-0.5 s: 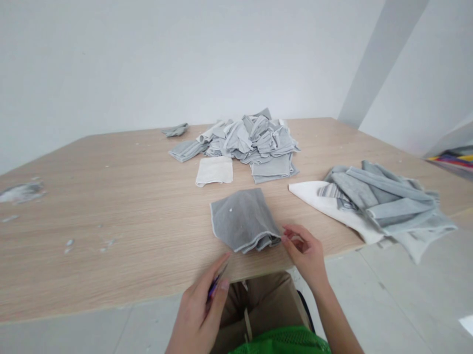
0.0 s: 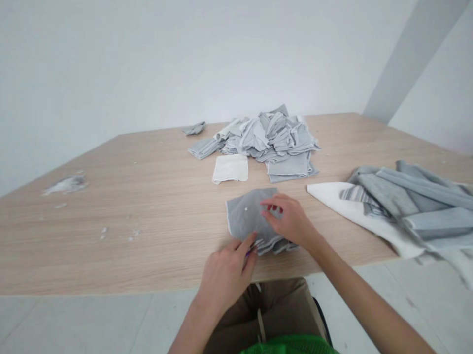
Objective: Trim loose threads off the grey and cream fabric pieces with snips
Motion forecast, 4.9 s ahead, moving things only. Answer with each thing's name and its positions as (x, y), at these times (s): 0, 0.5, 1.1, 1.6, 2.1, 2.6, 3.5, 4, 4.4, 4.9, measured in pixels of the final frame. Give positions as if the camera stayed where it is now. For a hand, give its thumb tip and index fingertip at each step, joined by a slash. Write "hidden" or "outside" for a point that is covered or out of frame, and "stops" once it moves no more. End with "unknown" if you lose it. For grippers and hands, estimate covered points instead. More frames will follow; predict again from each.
folded grey cloth with white stitched edge: (253, 216) (251, 225) (251, 218) (249, 217) (256, 228) (253, 210) (261, 220) stops
left hand: (251, 253)/(256, 237) (251, 259)/(257, 240) (252, 259)/(257, 241) (253, 259)/(258, 242) (256, 264)/(259, 245) (259, 269)/(259, 260) (252, 259)/(257, 245) (256, 259)/(254, 239) (258, 256)/(253, 241) (258, 253)/(259, 243)
right hand: (264, 215)/(260, 208) (247, 213)/(246, 213) (257, 231)/(256, 235) (258, 226)/(258, 233) (180, 211)/(181, 217) (135, 224)/(128, 231) (338, 255)/(324, 248) (316, 251)/(314, 244) (315, 248)/(310, 241) (309, 251)/(307, 246)

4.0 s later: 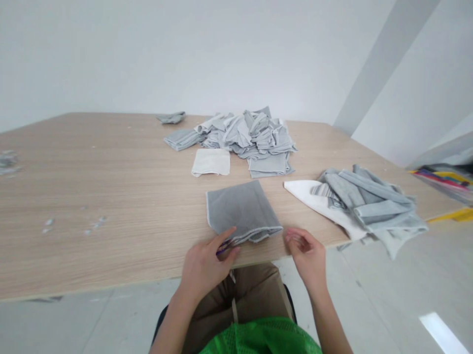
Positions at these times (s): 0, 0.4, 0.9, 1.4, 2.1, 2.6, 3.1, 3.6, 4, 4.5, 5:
purple-handled thread snips: (224, 248) (224, 247) (229, 247) (230, 249) (213, 264) (236, 253) (236, 246) hidden hidden hidden hidden
left hand: (234, 248)/(233, 230) (235, 246)/(232, 232) (236, 242)/(238, 234) (234, 244)/(238, 235) (231, 258)/(232, 232) (235, 258)/(244, 239) (241, 253)/(243, 237) (244, 253)/(247, 239) stops
right hand: (288, 237)/(287, 232) (288, 235)/(284, 230) (282, 238)/(281, 234) (257, 236)/(259, 253) (258, 239)/(260, 254) (261, 237)/(256, 255) (259, 240)/(255, 263) stops

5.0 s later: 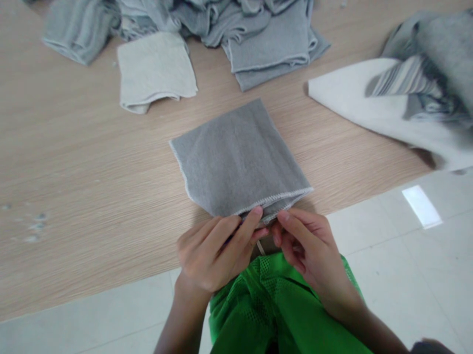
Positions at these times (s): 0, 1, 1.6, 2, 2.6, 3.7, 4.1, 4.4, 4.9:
right hand: (278, 212)/(278, 241) (278, 212)/(278, 241) (279, 212)/(278, 242) (279, 211)/(278, 243) (282, 211)/(287, 245) (279, 212)/(283, 242) stops

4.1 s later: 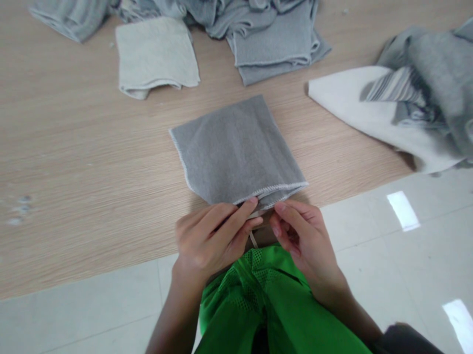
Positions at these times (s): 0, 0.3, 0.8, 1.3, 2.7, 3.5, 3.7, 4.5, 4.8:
folded grey cloth with white stitched edge: (235, 154) (235, 155) (234, 156) (234, 156) (233, 157) (235, 162) stops
purple-handled thread snips: hidden hidden hidden hidden (240, 218) (176, 224) (113, 230) outside (71, 271)
left hand: (254, 214)/(256, 203) (253, 214)/(256, 203) (253, 214)/(256, 204) (255, 216)/(255, 204) (248, 216)/(248, 206) (195, 213)/(195, 201) (146, 217)/(137, 200) outside (119, 255)/(102, 230)
right hand: (275, 202)/(277, 231) (276, 202)/(277, 230) (275, 202)/(277, 231) (276, 202)/(278, 231) (275, 204)/(279, 229) (275, 206)/(277, 226) stops

